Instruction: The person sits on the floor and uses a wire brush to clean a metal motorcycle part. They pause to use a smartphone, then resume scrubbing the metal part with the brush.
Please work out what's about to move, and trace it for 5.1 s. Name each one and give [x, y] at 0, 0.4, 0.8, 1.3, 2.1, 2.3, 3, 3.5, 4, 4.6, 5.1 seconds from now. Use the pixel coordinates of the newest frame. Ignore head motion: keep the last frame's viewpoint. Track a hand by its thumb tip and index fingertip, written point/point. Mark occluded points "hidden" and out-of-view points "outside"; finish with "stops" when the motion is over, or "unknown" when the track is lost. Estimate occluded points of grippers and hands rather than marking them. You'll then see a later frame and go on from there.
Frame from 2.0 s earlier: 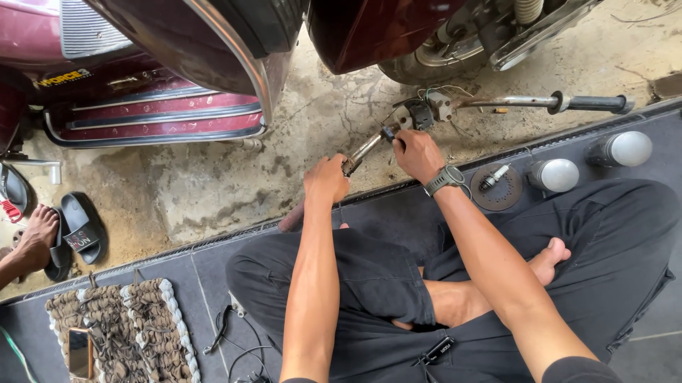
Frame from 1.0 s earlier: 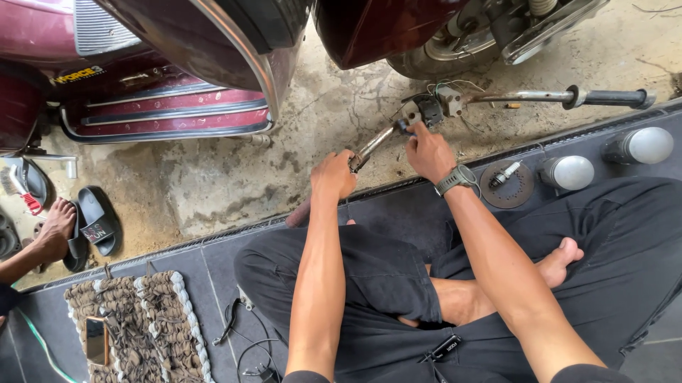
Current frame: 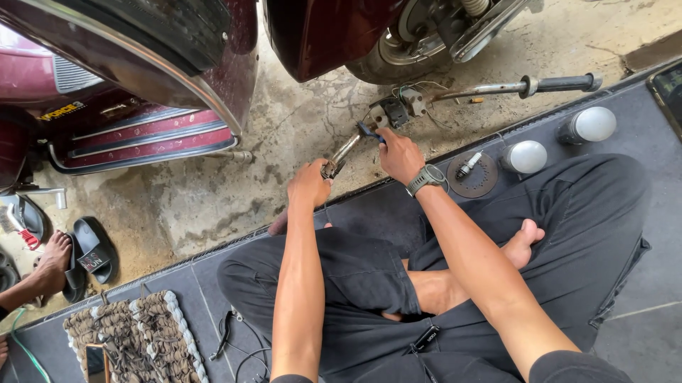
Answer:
blue wire brush: [379, 139] [376, 137] [376, 137] [379, 141] [342, 168] stops
left hand: [331, 180]/[324, 164] [331, 181]/[325, 164] [331, 181]/[325, 164] [332, 181]/[326, 165] [336, 158]/[350, 165] [337, 158]/[352, 165] [336, 165]/[350, 166] stops
right hand: [385, 144]/[378, 132] [388, 146]/[376, 131] [386, 147]/[376, 132] [384, 148]/[379, 134] [674, 105]/outside [669, 142]/outside [679, 159]/outside [677, 160]/outside [678, 150]/outside [678, 151]/outside [681, 147]/outside

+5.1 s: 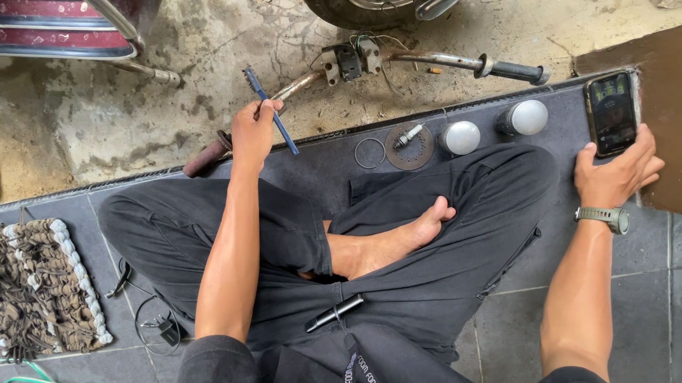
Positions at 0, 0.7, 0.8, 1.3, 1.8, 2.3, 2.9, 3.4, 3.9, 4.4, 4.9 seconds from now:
blue wire brush: [272, 111] [271, 110] [271, 110] [270, 108] [270, 107] [270, 106] [268, 105] [266, 105] [264, 104] [305, 109] [296, 114]
left hand: [266, 101]/[283, 106] [265, 100]/[281, 104] [265, 100]/[281, 103] [265, 99]/[281, 102] [264, 99]/[281, 103] [264, 98]/[281, 102] [261, 97]/[279, 100] [260, 97]/[278, 98] [258, 95]/[276, 97] [303, 102]/[319, 109] [286, 103]/[304, 106]
right hand: [591, 150]/[639, 127] [589, 147]/[633, 139] [589, 146]/[632, 141] [589, 147]/[627, 143] [588, 147]/[624, 144] [590, 146]/[621, 146] [591, 145]/[624, 144] [588, 145]/[617, 140] [589, 148]/[622, 144] [520, 129]/[516, 126] [630, 137]/[633, 126]

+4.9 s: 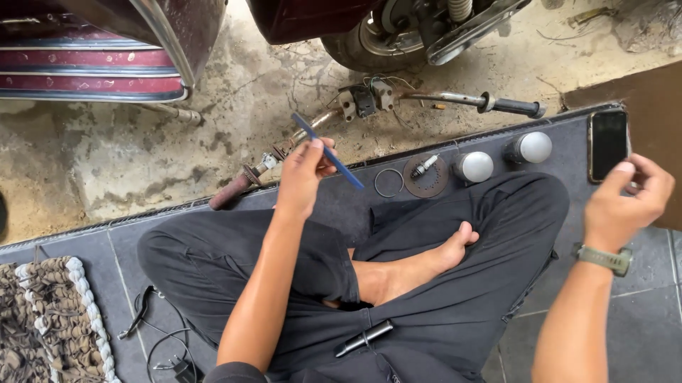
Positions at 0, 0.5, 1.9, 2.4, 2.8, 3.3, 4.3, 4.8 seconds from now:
blue wire brush: [327, 152] [306, 150] [305, 149] [305, 149] [307, 149] [339, 155] [285, 143] [283, 143]
left hand: [319, 142]/[334, 145] [300, 144]/[312, 144] [301, 143]/[312, 141] [301, 142]/[312, 141] [301, 142]/[314, 142] [347, 159]/[351, 158] [280, 135]/[291, 137] [279, 135]/[290, 137]
right hand: [632, 167]/[633, 157] [583, 183]/[611, 174] [584, 166]/[619, 152] [585, 166]/[623, 154] [604, 157]/[650, 147] [344, 193]/[346, 156] [582, 176]/[612, 158] [584, 174]/[612, 157]

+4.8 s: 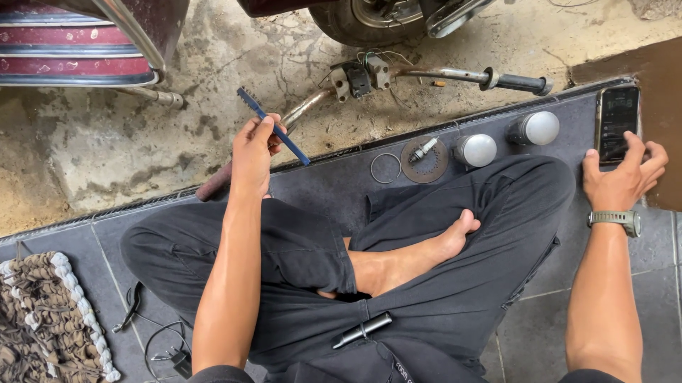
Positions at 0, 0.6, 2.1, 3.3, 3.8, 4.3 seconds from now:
blue wire brush: [274, 127] [274, 126] [274, 124] [321, 139] [318, 143] [339, 146]
black smartphone: [619, 126] [619, 126] [620, 130] [580, 229] stops
left hand: [268, 118]/[281, 120] [269, 117]/[281, 119] [268, 117]/[281, 118] [322, 138]/[326, 133] [321, 144]/[326, 139] [261, 147]/[232, 120]
right hand: [593, 154]/[625, 135] [599, 150]/[630, 136] [593, 156]/[637, 144] [409, 202]/[413, 180] [333, 173]/[328, 149] [348, 167]/[344, 141]

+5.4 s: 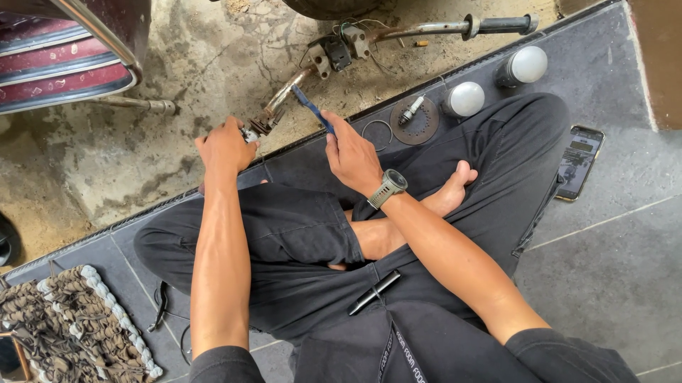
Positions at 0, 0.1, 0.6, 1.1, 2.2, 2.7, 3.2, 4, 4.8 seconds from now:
blue wire brush: [323, 121] [323, 121] [325, 121] [326, 121] [324, 140] [321, 171] stops
left hand: [255, 143]/[239, 128] [254, 143]/[239, 130] [253, 144]/[240, 131] [255, 139]/[240, 130] [252, 136]/[241, 129] [251, 138]/[242, 129] [255, 136]/[242, 123] [265, 123]/[248, 105] [261, 119]/[251, 106]
right hand: [331, 135]/[323, 112] [331, 135]/[323, 112] [330, 136]/[324, 112] [330, 135]/[325, 112] [329, 152]/[321, 128] [341, 168]/[336, 159] [355, 172]/[343, 161] [567, 159]/[616, 167] [573, 178]/[614, 164]

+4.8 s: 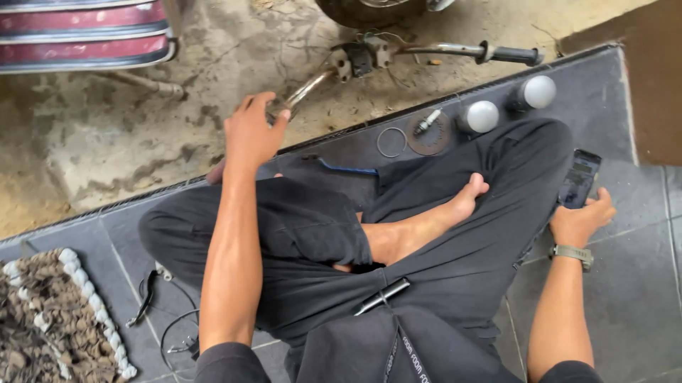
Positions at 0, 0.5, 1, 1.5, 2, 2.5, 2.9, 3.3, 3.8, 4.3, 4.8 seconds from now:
left hand: [287, 111]/[275, 96] [283, 112]/[269, 96] [280, 111]/[268, 95] [279, 111]/[267, 95] [278, 110]/[266, 94] [278, 111]/[266, 95] [277, 110]/[265, 93] stops
right hand: [566, 199]/[603, 188] [557, 215]/[570, 206] [557, 214]/[574, 210] [560, 211]/[576, 200] [558, 204]/[569, 194] [559, 209]/[583, 200] [560, 209]/[580, 200] [559, 209]/[578, 202] [556, 209]/[584, 200] [560, 206]/[577, 195] [553, 202]/[565, 193]

